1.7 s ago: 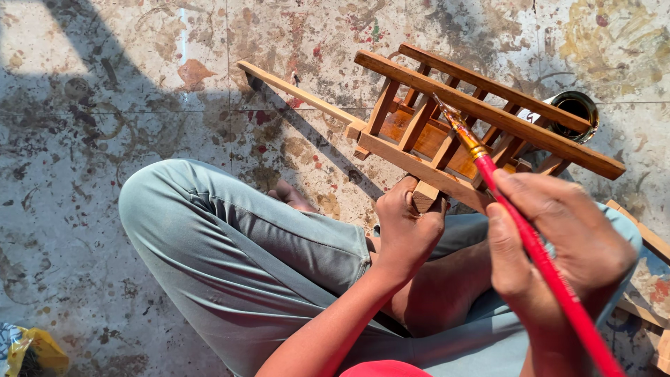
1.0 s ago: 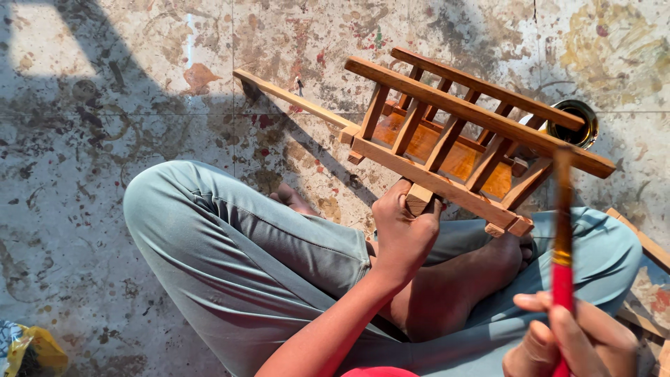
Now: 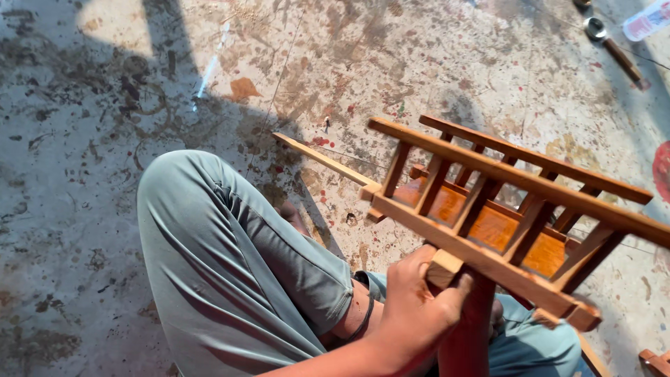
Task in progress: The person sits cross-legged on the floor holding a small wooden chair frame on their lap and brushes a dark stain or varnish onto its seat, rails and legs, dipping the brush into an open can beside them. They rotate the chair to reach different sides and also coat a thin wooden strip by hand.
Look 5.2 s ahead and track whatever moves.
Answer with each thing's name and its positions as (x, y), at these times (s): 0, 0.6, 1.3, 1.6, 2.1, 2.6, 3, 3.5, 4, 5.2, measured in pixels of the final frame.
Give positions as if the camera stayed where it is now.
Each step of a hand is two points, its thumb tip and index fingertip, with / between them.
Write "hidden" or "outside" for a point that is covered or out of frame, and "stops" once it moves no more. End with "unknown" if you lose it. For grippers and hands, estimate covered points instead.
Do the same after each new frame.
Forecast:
small wooden cart frame with rails and long pole: (476, 215) (484, 197) (432, 164) (436, 169) (413, 176) (405, 167) (406, 173) (420, 180) (413, 185) (418, 175)
red-handled paintbrush: (486, 323) (482, 271) (434, 244) (424, 242) (382, 217) (387, 221) (474, 282) (447, 222) (451, 203) hidden
left hand: (465, 278)/(460, 267) (399, 208)/(376, 199) (366, 179)/(340, 200) (365, 185)/(340, 201) (365, 194)/(347, 189) (345, 170)/(328, 178) (341, 174)/(329, 176) (357, 197)/(336, 200) (346, 200)/(328, 197) (356, 195)/(336, 205)
right hand: (485, 276)/(463, 253) (484, 245)/(449, 226) (448, 224)/(410, 219) (441, 232)/(399, 220) (428, 221)/(388, 208) (391, 214)/(362, 204) (489, 306)/(474, 275) (459, 226)/(446, 211) (485, 217)/(458, 208) unknown

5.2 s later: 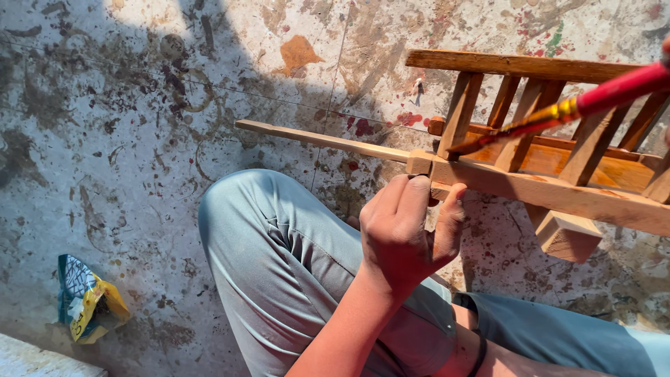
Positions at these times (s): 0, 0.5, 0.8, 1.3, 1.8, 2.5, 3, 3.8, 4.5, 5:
small wooden cart frame with rails and long pole: (571, 162) (578, 157) (583, 149) (570, 161) (572, 135) (569, 138) (568, 134) (565, 139) (559, 149) (560, 154)
red-handled paintbrush: hidden hidden hidden (630, 114) (644, 169) (634, 222) (632, 217) (640, 202) (631, 235) (657, 126)
left hand: (459, 188)/(430, 201) (471, 193)/(439, 202) (472, 188)/(442, 202) (459, 186)/(431, 197) (452, 175)/(430, 185) (456, 172)/(433, 180) (451, 170)/(432, 180) stops

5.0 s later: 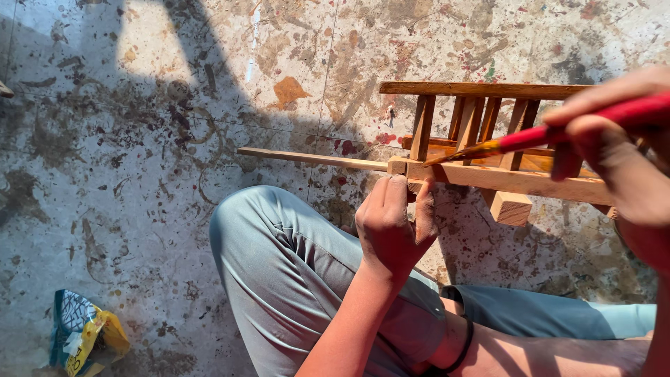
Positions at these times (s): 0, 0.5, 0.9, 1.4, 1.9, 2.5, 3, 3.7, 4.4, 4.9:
small wooden cart frame with rails and long pole: (511, 159) (510, 158) (515, 157) (514, 157) (517, 158) (521, 165) (523, 165) (516, 164) (509, 159) (507, 150)
red-handled paintbrush: (571, 128) (550, 126) (568, 109) (568, 105) (551, 92) (537, 103) (540, 108) (565, 102) (589, 163) (574, 196)
left hand: (424, 182)/(409, 193) (427, 185)/(414, 191) (430, 184)/(412, 193) (428, 183)/(411, 192) (431, 185)/(412, 195) (434, 193)/(414, 197) (433, 196)/(415, 199) (429, 193)/(412, 202) (425, 188)/(411, 193) (422, 184)/(411, 189)
right hand: (568, 114)/(549, 111) (584, 113)/(562, 115) (600, 92)/(577, 101) (607, 78)/(585, 94) (588, 66)/(568, 72) (571, 79)/(557, 91) (572, 115)/(554, 92) (580, 100)/(566, 99) (567, 173)/(564, 153) (535, 194)/(526, 178)

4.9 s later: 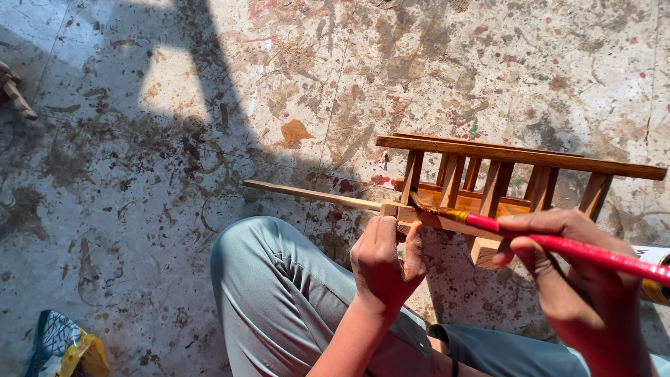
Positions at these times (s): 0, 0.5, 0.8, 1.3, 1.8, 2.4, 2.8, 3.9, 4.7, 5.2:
small wooden cart frame with rails and long pole: (490, 197) (492, 194) (488, 198) (481, 194) (467, 205) (461, 197) (451, 200) (457, 212) (451, 211) (444, 210)
red-handled paintbrush: (550, 243) (555, 242) (561, 262) outside outside outside outside outside outside outside
left hand: (413, 224)/(402, 228) (413, 223)/(402, 228) (412, 223)/(404, 223) (414, 220)/(392, 231) (411, 221)/(390, 230) (395, 214)/(376, 223) (384, 215)/(364, 222) (401, 233)/(375, 241) (395, 232)/(370, 247) (387, 233)/(362, 242)
right hand: (516, 239)/(507, 224) (500, 214)/(495, 204) (528, 259)/(519, 243) outside outside outside outside (664, 314)/(665, 308) (666, 344)/(668, 335) outside

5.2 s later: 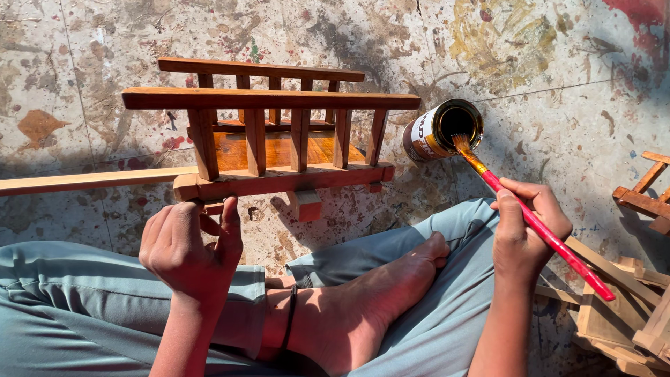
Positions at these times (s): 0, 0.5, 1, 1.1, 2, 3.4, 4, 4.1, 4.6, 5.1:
small wooden cart frame with rails and long pole: (281, 149) (285, 148) (294, 147) (294, 146) (292, 148) (302, 145) (314, 143) (319, 143) (330, 141) (321, 145)
red-handled paintbrush: (532, 220) (580, 148) (581, 109) (582, 104) (589, 155) (599, 172) (495, 235) (489, 244) (494, 240) (473, 233)
left hand: (231, 196)/(207, 216) (235, 194)/(212, 212) (247, 192)/(226, 220) (248, 192)/(226, 224) (247, 195)/(224, 221) (260, 190)/(229, 196) (300, 184)/(266, 186) (307, 181)/(274, 185) (323, 190)/(288, 186) (302, 189)/(277, 186)
right hand: (506, 191)/(503, 187) (531, 140)/(526, 143) (526, 118)/(520, 124) (528, 115)/(524, 121) (564, 138)/(558, 147) (633, 177)/(615, 182) (465, 196)/(471, 176) (462, 203)/(468, 181) (471, 203)/(475, 186) (445, 195)/(449, 177)

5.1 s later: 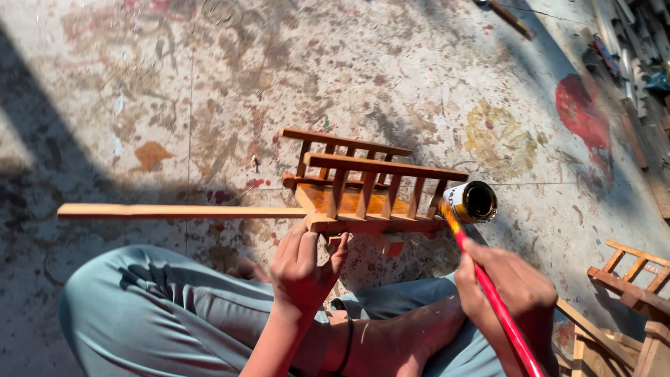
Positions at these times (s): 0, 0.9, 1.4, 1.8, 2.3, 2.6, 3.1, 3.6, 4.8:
red-handled paintbrush: (490, 288) (502, 253) (510, 193) (515, 183) (513, 178) (526, 174) (552, 205) (466, 282) (476, 290)
left hand: (342, 236)/(322, 231) (327, 232)/(312, 234) (332, 234)/(314, 235) (336, 236)/(320, 231) (337, 236)/(321, 230) (336, 237)/(324, 229) (342, 237)/(324, 230) stops
right hand: (466, 254)/(470, 240) (467, 234)/(467, 222) (468, 199)/(466, 199) (466, 195)/(466, 195) (474, 190)/(475, 195) (478, 186)/(477, 189) (500, 192)/(501, 183) (451, 255)/(458, 237) (450, 256)/(454, 233)

